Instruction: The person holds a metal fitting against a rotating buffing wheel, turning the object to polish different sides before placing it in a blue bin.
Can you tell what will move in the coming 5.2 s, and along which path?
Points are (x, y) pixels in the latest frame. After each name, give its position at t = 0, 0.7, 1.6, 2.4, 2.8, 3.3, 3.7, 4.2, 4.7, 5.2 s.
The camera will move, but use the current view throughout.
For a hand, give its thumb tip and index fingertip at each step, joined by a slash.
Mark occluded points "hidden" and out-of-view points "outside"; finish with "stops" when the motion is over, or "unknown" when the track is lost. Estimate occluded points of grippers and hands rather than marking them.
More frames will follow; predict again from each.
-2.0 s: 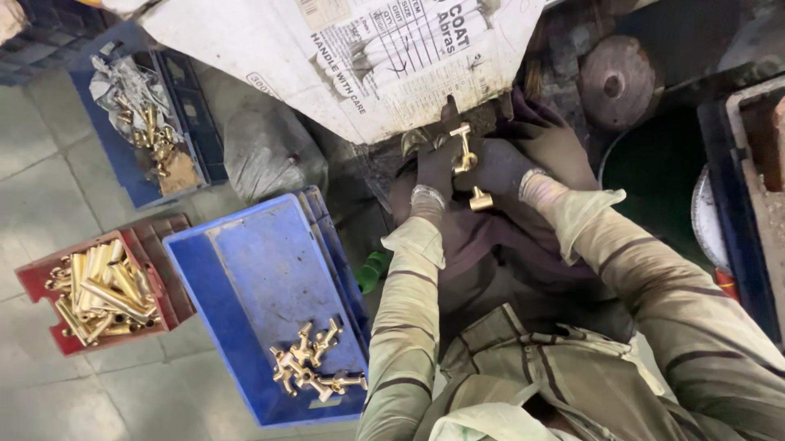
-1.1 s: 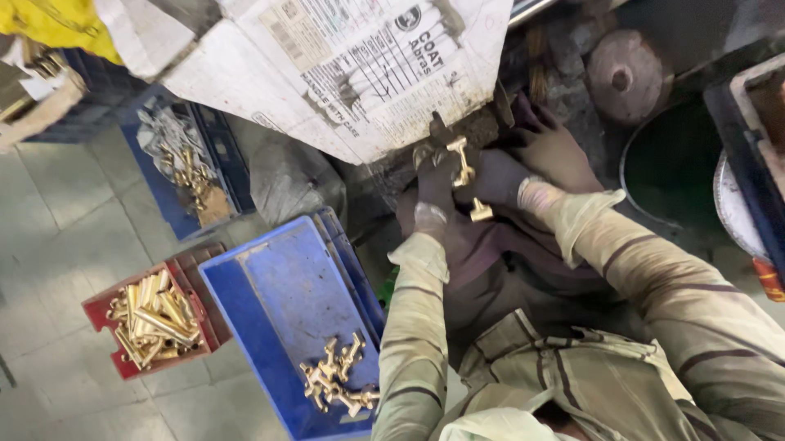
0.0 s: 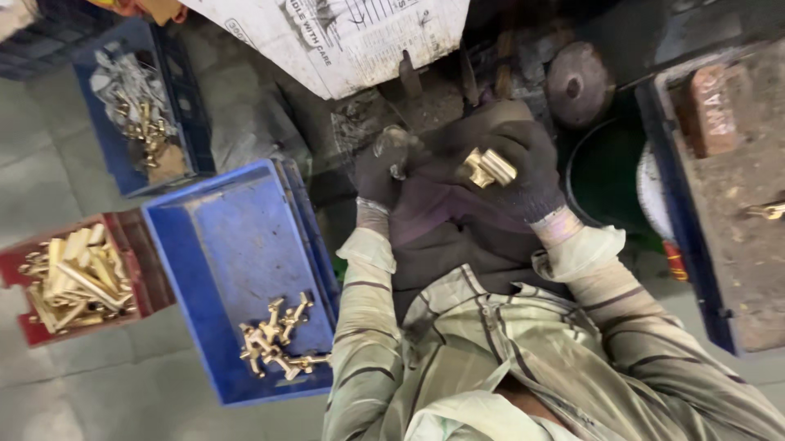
brass cross-shaped fitting: (488, 168) (538, 170) (747, 177) (770, 244) outside outside stops
brass cross-shaped fitting: (273, 355) (273, 355) (273, 355) (273, 355) (273, 355) (273, 355) (273, 355) (273, 355) (260, 365) (295, 292)
left hand: (403, 154)/(408, 145) (390, 148)/(396, 137) (403, 163)/(404, 162) (412, 159)/(418, 152) (420, 157)/(427, 147) (426, 173)/(426, 158) (321, 276)/(314, 271) (256, 375)/(240, 382) (271, 361)/(269, 369) (301, 310)/(296, 301)
right hand: (464, 173)/(484, 142) (510, 148)/(550, 140) (699, 181)/(729, 185) (750, 240)/(771, 245) (767, 221)/outside (539, 166)/(541, 149) (456, 198)/(451, 190) (451, 211)/(449, 205) (440, 219)/(437, 211) (434, 225)/(431, 216)

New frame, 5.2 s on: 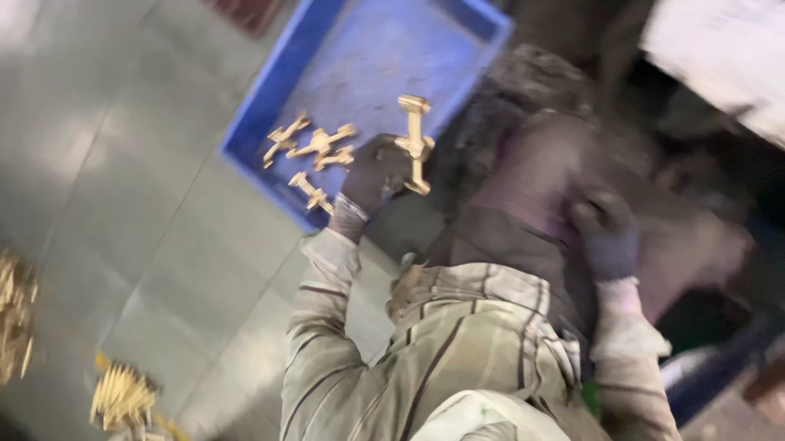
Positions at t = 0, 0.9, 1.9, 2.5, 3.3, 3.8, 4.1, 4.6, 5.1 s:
brass cross-shaped fitting: (416, 146) (641, 204) (641, 207) (653, 217) (641, 205) (642, 205) (628, 199) (632, 194) (621, 191)
reddish-brown polishing compound bar: outside outside outside outside outside outside outside (742, 247) (698, 185)
left hand: (399, 164)/(401, 152) (634, 214)/(626, 210) (639, 197)/(627, 185) (648, 213)/(644, 207) (628, 203)/(631, 206) (636, 205)/(643, 207) (625, 205)/(630, 194) (643, 201)/(640, 197) (631, 197)/(638, 184)
right hand: (578, 209)/(583, 200) (628, 238)/(657, 214) (748, 434)/outside outside outside outside outside (733, 238)/(716, 222) (669, 188)/(687, 169)

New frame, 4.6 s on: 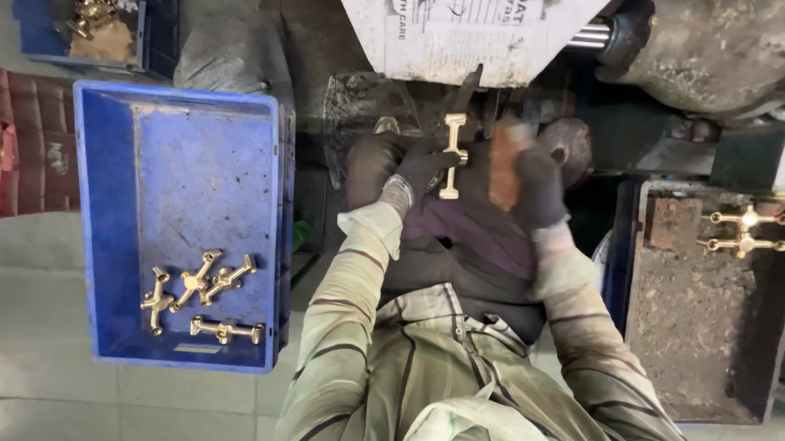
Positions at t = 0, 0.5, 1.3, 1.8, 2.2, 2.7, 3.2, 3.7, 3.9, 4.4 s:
brass cross-shaped fitting: (453, 156) (449, 155) (451, 155) (453, 153) (460, 165) (480, 178) (459, 138) (451, 135) (449, 139) (449, 149)
reddish-brown polishing compound bar: (507, 165) (460, 140) (499, 144) (671, 187) (661, 222) stops
left hand: (460, 158)/(459, 155) (455, 158)/(457, 145) (456, 160)/(459, 152) (453, 159)/(449, 160) (459, 164)/(458, 167) (458, 180)/(461, 167) (454, 146)/(460, 142) (440, 154)/(444, 146) stops
right hand: (522, 157)/(507, 150) (455, 140)/(462, 118) (503, 157)/(504, 147) (655, 179)/(683, 180) (605, 200)/(615, 208) (469, 193)/(479, 185) (461, 150)/(466, 133) (453, 143)/(458, 121) (451, 144)/(462, 136) (455, 155)/(469, 149)

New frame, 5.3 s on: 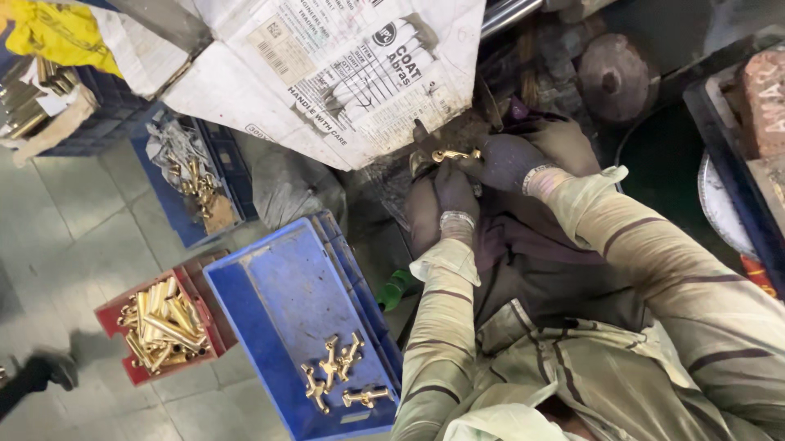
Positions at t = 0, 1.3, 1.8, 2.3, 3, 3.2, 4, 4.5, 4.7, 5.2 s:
brass cross-shaped fitting: (460, 154) (461, 161) (458, 156) (464, 151) (453, 158) (454, 162) (460, 156) (452, 179) (454, 182) (451, 160)
left hand: (458, 168)/(462, 155) (457, 164)/(456, 162) (459, 159)/(458, 153) (462, 153)/(464, 150) (450, 161)/(452, 165) (453, 162)/(454, 165) (459, 158)/(461, 159) (450, 172)/(447, 178) (449, 188)/(447, 192) (450, 158)/(455, 157)
right hand: (461, 164)/(476, 149) (467, 152)/(461, 158) (469, 161)/(464, 153) (472, 169)/(468, 146) (460, 159)/(452, 163) (462, 160)/(454, 164) (463, 181)/(466, 156) (467, 197)/(463, 172) (465, 200)/(457, 177) (469, 174)/(453, 151)

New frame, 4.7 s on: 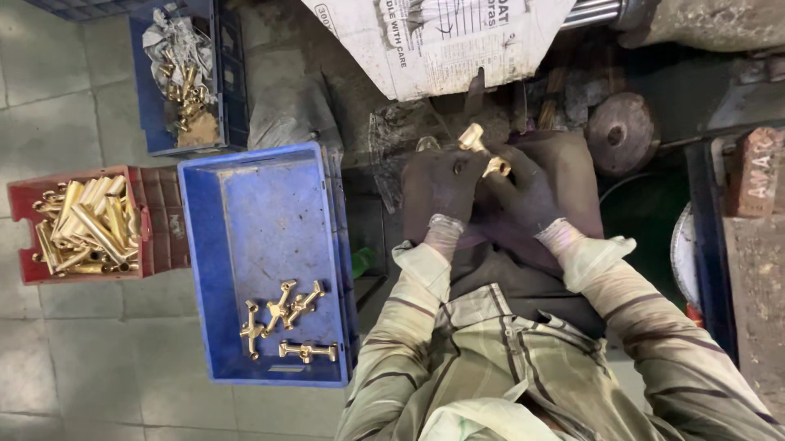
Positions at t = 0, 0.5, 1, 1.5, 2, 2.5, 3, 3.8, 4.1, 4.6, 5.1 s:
brass cross-shaped fitting: (488, 156) (478, 145) (480, 145) (482, 147) (469, 144) (474, 148) (482, 143) (484, 150) (482, 155) (490, 147) (487, 149)
left hand: (486, 157)/(480, 163) (477, 144)/(481, 145) (482, 143)/(487, 148) (481, 144)/(488, 146) (466, 155)/(470, 143) (475, 144)/(483, 147) (485, 141)/(490, 145) (482, 149)/(477, 146) (485, 146)/(478, 144) (489, 137)/(486, 141) (487, 134)/(486, 140)
right hand: (491, 178)/(490, 155) (492, 163)/(484, 136) (495, 151)/(489, 139) (496, 144)/(494, 142) (484, 144)/(476, 136) (489, 142)/(495, 148) (499, 136)/(505, 142) (491, 150)/(480, 141) (477, 161)/(479, 142) (484, 155)/(488, 150) (483, 151)/(478, 148)

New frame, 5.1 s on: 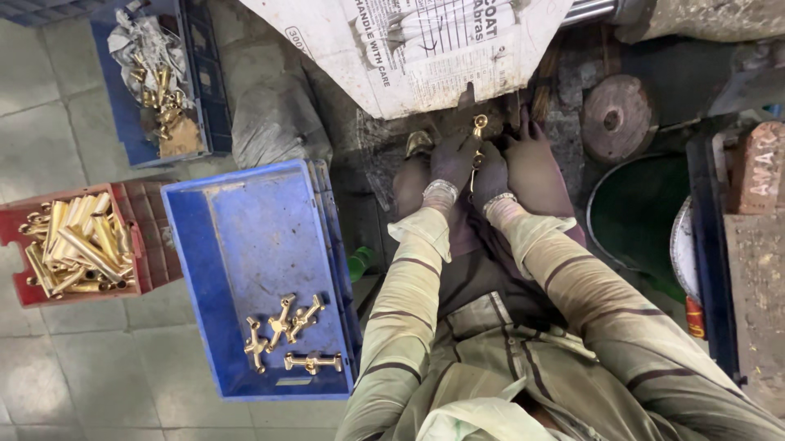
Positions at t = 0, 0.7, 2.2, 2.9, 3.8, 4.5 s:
brass cross-shaped fitting: (477, 149) (468, 153) (486, 166) (483, 163) (478, 154) (478, 156)
left hand: (477, 136)/(475, 141) (466, 147)/(466, 151) (461, 169)/(442, 158) (427, 159)/(412, 141) (471, 138)/(469, 138) (467, 134)/(469, 126)
right hand: (473, 149)/(467, 146) (470, 154)/(464, 156) (475, 193)/(476, 159) (474, 192)/(471, 155) (466, 178)/(466, 150) (468, 175)/(464, 155)

